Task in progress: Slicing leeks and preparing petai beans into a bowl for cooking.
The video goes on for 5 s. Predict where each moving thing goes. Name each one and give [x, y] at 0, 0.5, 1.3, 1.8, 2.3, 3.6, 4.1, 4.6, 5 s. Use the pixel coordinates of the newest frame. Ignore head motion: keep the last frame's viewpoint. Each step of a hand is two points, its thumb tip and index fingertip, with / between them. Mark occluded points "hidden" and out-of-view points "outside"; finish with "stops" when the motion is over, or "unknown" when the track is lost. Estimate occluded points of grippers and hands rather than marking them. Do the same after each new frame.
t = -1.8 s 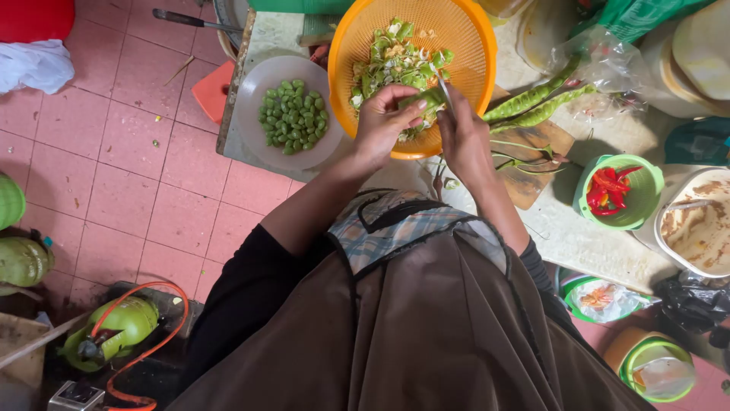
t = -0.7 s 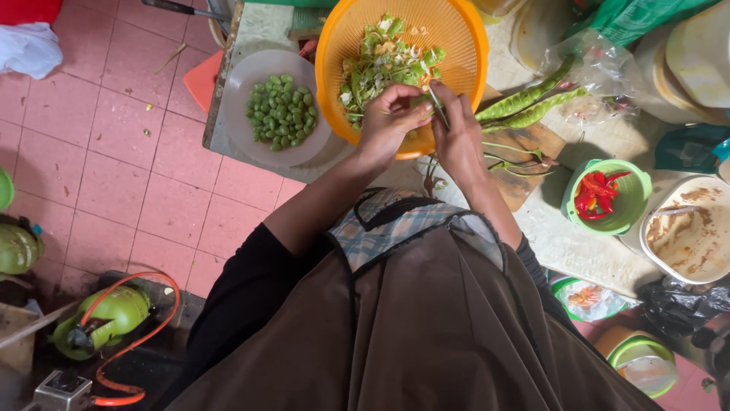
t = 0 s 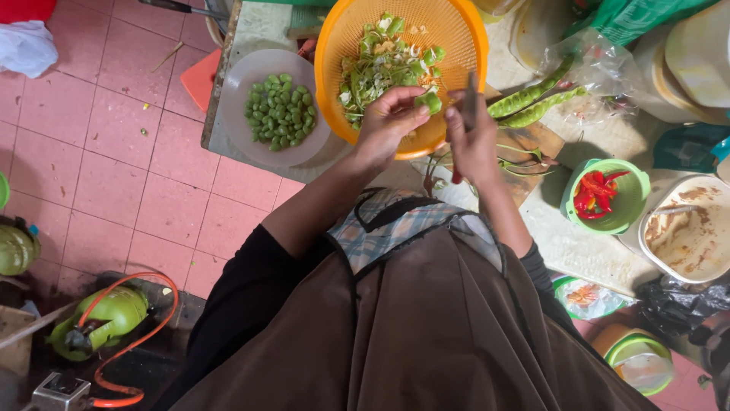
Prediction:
small knife with red handle: [468, 116] [442, 117] [449, 114] [431, 118] [478, 115] [457, 111] [468, 118] [476, 122] [477, 115]
green petai pod piece: [428, 103] [432, 110] [421, 111] [415, 111] [447, 106] [441, 108] [433, 114] [436, 116] [441, 116]
left hand: [425, 109]/[425, 92] [427, 111]/[423, 106] [395, 82]/[430, 85] [395, 79]/[430, 83] [435, 114]/[442, 107] [436, 118]/[440, 103] [431, 117]/[432, 109] [433, 119]/[431, 114] [440, 127]/[440, 106]
right hand: [447, 110]/[454, 94] [435, 116]/[442, 97] [421, 120]/[423, 88] [425, 141]/[417, 117] [451, 114]/[451, 119] [460, 110]/[452, 109] [462, 110]/[451, 99] [449, 116]/[450, 118] [461, 104]/[464, 104]

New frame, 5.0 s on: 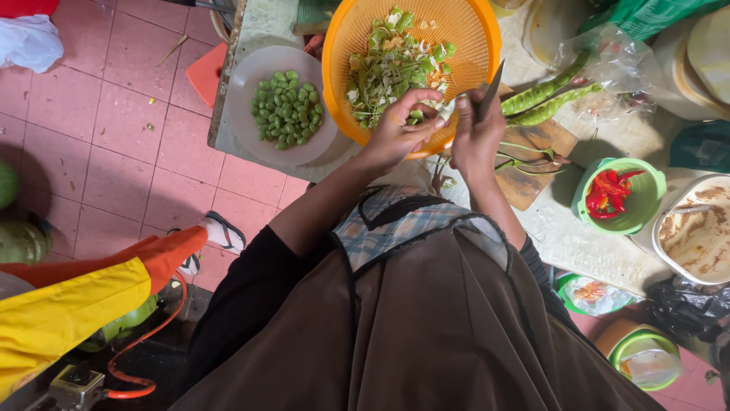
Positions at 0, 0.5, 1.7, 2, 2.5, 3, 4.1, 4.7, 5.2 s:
small knife with red handle: [480, 110] [438, 113] [445, 114] [437, 116] [448, 119] [445, 115] [457, 118] [474, 113] [438, 113]
left hand: [441, 122]/[441, 101] [424, 110]/[423, 101] [430, 114]/[433, 96] [427, 115]/[427, 102] [429, 109]/[433, 96] [430, 114]/[430, 102] [430, 106]/[441, 93] [429, 113]/[434, 98] [425, 114]/[425, 101]
right hand: [464, 98]/[466, 98] [440, 118]/[436, 95] [454, 116]/[441, 106] [445, 126]/[437, 104] [459, 116]/[442, 104] [453, 121]/[440, 103] [465, 113]/[453, 96] [481, 107]/[472, 84] [445, 123]/[436, 102]

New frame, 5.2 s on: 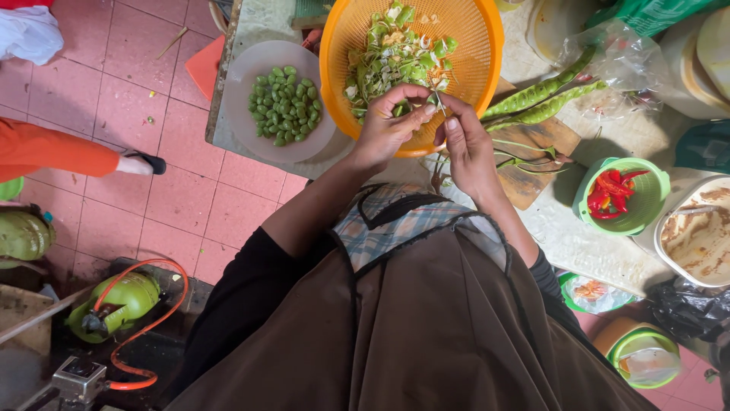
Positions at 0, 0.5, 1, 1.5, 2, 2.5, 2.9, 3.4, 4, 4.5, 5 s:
small knife with red handle: [443, 110] [471, 111] [440, 109] [448, 114] [457, 91] [430, 95] [404, 103] [405, 106] [417, 103] [441, 97] [417, 107]
green petai pod piece: [433, 102] [436, 103] [429, 108] [420, 100] [407, 88] [394, 76] [401, 98] [403, 107] [415, 104] [417, 99] [418, 107]
left hand: [429, 110]/[429, 97] [431, 110]/[435, 97] [426, 109]/[425, 98] [414, 106]/[415, 97] [273, 93]/[280, 84] [389, 85]/[393, 67] [397, 95]/[400, 86] [403, 101]/[407, 91] [413, 112]/[416, 100] [409, 105]/[418, 87] [409, 106]/[410, 92]
right hand: [449, 120]/[440, 98] [480, 107]/[471, 85] [447, 120]/[439, 96] [460, 105]/[443, 86] [439, 100]/[440, 101] [433, 109]/[431, 83] [410, 118]/[412, 85] [411, 125]/[412, 95] [418, 115]/[423, 106] [442, 100]/[440, 92] [421, 124]/[431, 94]

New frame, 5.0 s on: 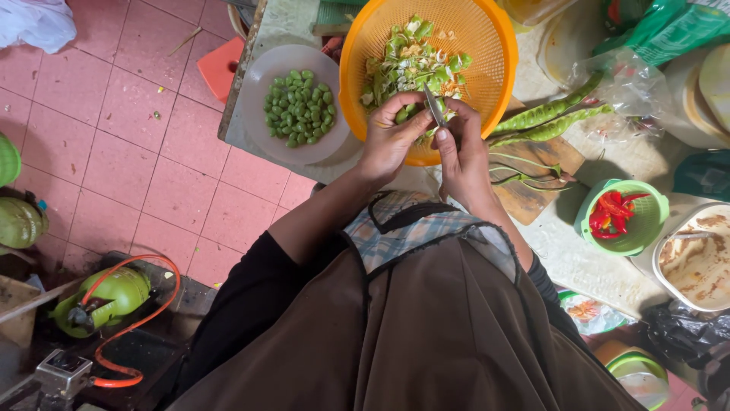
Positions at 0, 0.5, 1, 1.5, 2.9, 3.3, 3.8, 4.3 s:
small knife with red handle: [437, 114] [441, 114] [474, 123] [481, 118] [437, 119] [445, 118] [441, 123] [469, 117]
left hand: [427, 114]/[429, 100] [428, 114]/[430, 105] [434, 125]/[441, 113] [445, 127]/[442, 112] [427, 115]/[427, 105] [434, 113]/[427, 106] [436, 122]/[428, 110] [431, 109]/[437, 102]
right hand: [440, 131]/[451, 103] [445, 125]/[443, 107] [449, 122]/[453, 117] [456, 115]/[458, 118] [441, 136]/[443, 114] [453, 131]/[443, 113] [448, 141]/[444, 113] [473, 123]/[466, 101]

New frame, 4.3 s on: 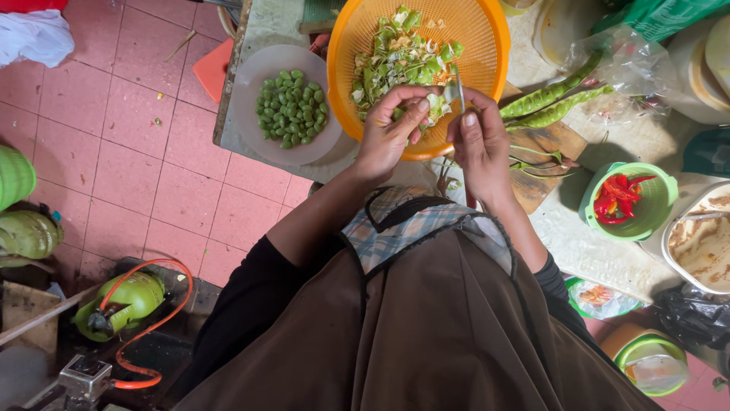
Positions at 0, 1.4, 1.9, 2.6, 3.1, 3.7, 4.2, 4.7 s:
small knife with red handle: [463, 110] [460, 112] [448, 115] [437, 116] [460, 111] [450, 93] [457, 103] [453, 97]
green petai pod piece: [432, 102] [437, 101] [434, 104] [432, 115] [432, 105] [389, 108] [356, 111] [418, 94]
left hand: [424, 103]/[430, 96] [430, 109]/[433, 91] [431, 111]/[430, 98] [430, 117]/[434, 101] [423, 108]/[432, 96] [286, 97]/[292, 95] [347, 82]/[365, 86] [417, 103]/[419, 87]
right hand: [468, 115]/[460, 93] [467, 115]/[457, 96] [456, 124]/[442, 108] [443, 131]/[444, 106] [465, 115]/[458, 98] [442, 100]/[455, 106] [452, 112]/[461, 96] [454, 117]/[454, 85]

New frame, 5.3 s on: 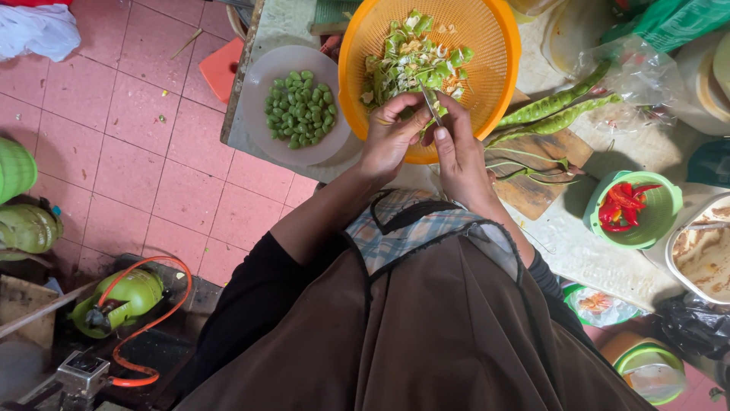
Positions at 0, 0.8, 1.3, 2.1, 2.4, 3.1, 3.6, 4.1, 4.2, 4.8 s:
small knife with red handle: [435, 112] [454, 112] [448, 105] [439, 115] [449, 125] [452, 117] [443, 115] [438, 114] [440, 112] [460, 112]
right hand: [439, 127]/[439, 97] [462, 107]/[451, 111] [454, 112]/[448, 114] [447, 130]/[436, 106] [459, 125]/[439, 110] [460, 123]/[448, 105] [450, 130]/[455, 98] [444, 128]/[447, 106] [444, 126]/[446, 104] [464, 118]/[454, 105]

